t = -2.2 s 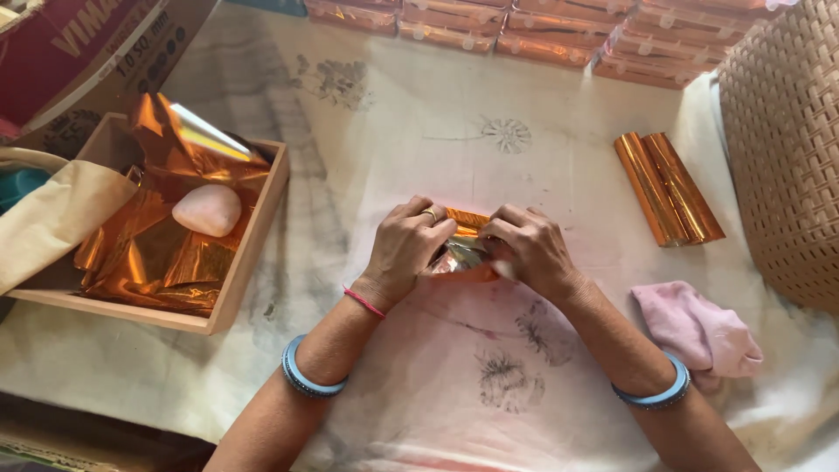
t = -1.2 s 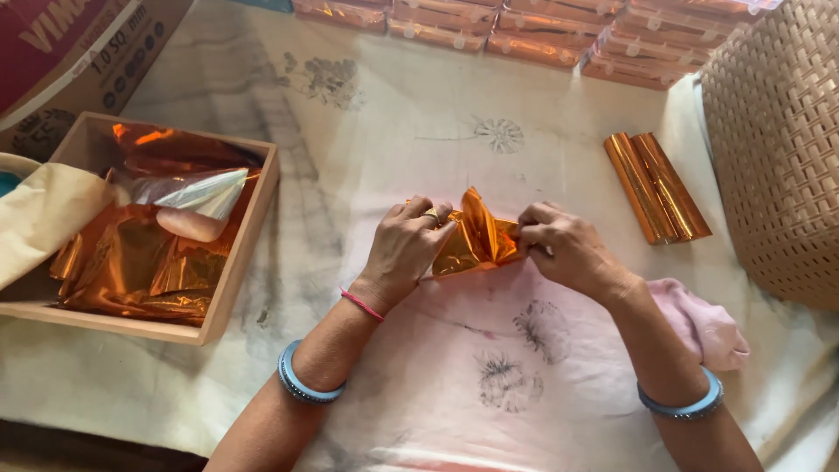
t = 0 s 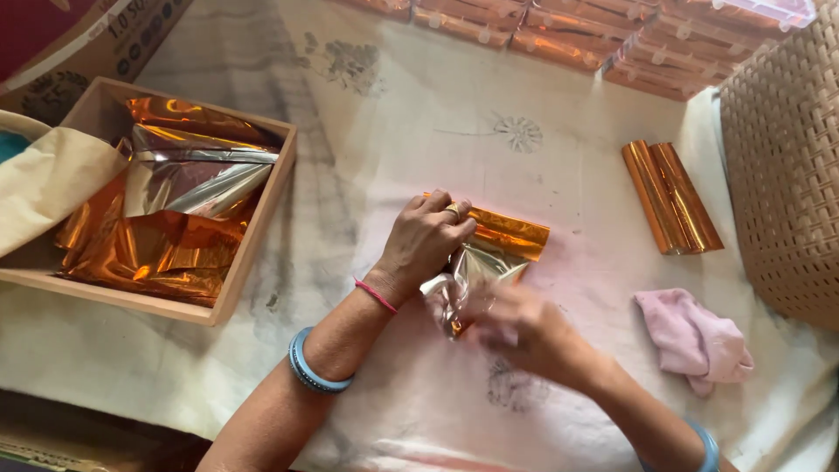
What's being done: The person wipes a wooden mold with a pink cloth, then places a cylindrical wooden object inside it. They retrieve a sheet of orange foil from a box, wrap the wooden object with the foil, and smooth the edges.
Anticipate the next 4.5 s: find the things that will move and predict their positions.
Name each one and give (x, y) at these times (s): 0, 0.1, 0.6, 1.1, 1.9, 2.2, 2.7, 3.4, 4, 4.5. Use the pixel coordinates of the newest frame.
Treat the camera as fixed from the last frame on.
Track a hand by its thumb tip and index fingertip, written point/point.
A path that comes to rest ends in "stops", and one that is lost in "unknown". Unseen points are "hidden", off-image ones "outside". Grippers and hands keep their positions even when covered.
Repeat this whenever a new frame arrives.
left hand: (461, 239)/(465, 226) (463, 234)/(462, 228) (462, 233)/(460, 228) (452, 229)/(450, 218) (455, 196)/(447, 188) (469, 218)/(467, 193) (465, 227)/(460, 211) (460, 232)/(462, 209) (482, 233)/(478, 213) (460, 284)/(462, 286)
right hand: (472, 336)/(467, 304) (486, 375)/(475, 345) (489, 237)/(484, 207) (489, 238)/(487, 205) (486, 239)/(487, 207) (489, 242)/(487, 211) (490, 244)/(489, 210) (499, 237)/(498, 211) (507, 233)/(486, 206) (484, 236)/(487, 208)

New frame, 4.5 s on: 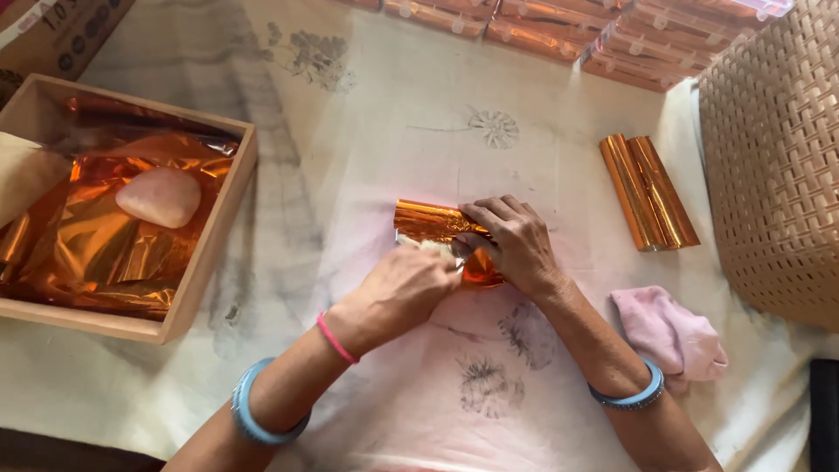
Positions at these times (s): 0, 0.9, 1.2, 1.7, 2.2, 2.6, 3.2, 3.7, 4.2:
left hand: (437, 286)/(439, 287) (441, 222)/(443, 204) (433, 231)/(436, 211) (439, 239)/(437, 217) (435, 245)/(434, 221) (427, 244)/(435, 219) (436, 249)/(433, 224) stops
right hand: (461, 235)/(464, 206) (463, 240)/(462, 210) (467, 241)/(463, 210) (464, 231)/(467, 212) (462, 235)/(466, 214) (461, 241)/(464, 216) (457, 250)/(466, 222) stops

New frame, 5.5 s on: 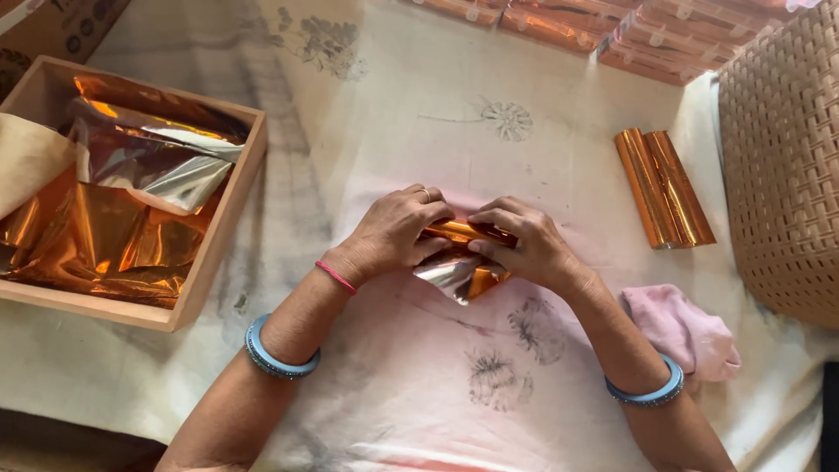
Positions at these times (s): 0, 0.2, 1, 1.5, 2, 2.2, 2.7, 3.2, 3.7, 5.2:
orange foil-wrapped roll: (460, 237) (460, 238) (459, 236) (458, 235) (456, 230) (460, 234) (468, 218) (455, 195) (461, 197) (485, 189)
left hand: (443, 243)/(449, 218) (441, 245)/(446, 224) (443, 249)/(442, 222) (443, 243)/(444, 222) (446, 236)/(444, 208) (445, 241)/(442, 218) (443, 223)/(437, 203) (441, 203)/(426, 195) (445, 204)/(427, 196) (450, 198)/(441, 195)
right hand: (474, 243)/(473, 219) (470, 251)/(464, 219) (470, 252)/(470, 219) (467, 251)/(470, 220) (472, 247)/(470, 216) (474, 247)/(473, 217) (500, 235)/(494, 189) (496, 222)/(496, 203) (458, 235)/(453, 221) (549, 195)/(552, 168)

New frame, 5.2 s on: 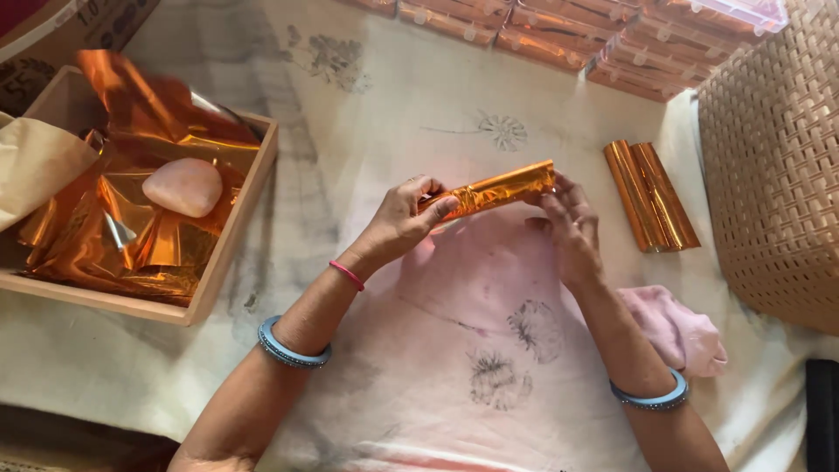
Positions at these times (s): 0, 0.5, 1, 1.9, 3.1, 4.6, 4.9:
orange foil-wrapped roll: (486, 193) (506, 219) (471, 209) (469, 217) (475, 226) stops
left hand: (453, 201)/(444, 199) (467, 219)/(464, 223) (451, 226)/(443, 204) (452, 231)/(444, 208) (454, 240)/(459, 213) (452, 240)/(451, 220) (454, 240)/(452, 218)
right hand: (547, 199)/(549, 173) (529, 231)/(524, 213) (514, 227)/(514, 239) (507, 226)/(509, 198) (515, 236)/(509, 208) (543, 216)/(544, 224) (497, 244)/(500, 202)

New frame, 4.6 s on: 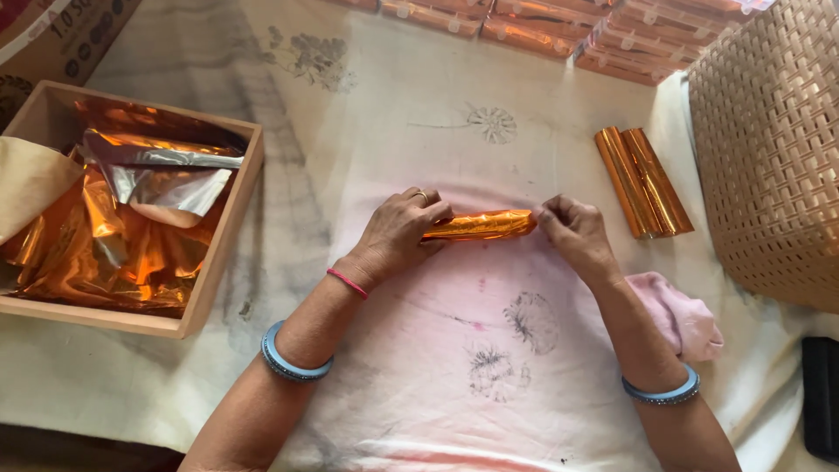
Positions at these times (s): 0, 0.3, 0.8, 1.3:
right hand: (535, 213)/(537, 220) (490, 243)/(492, 201) (494, 245)/(492, 202) (538, 232)/(524, 202)

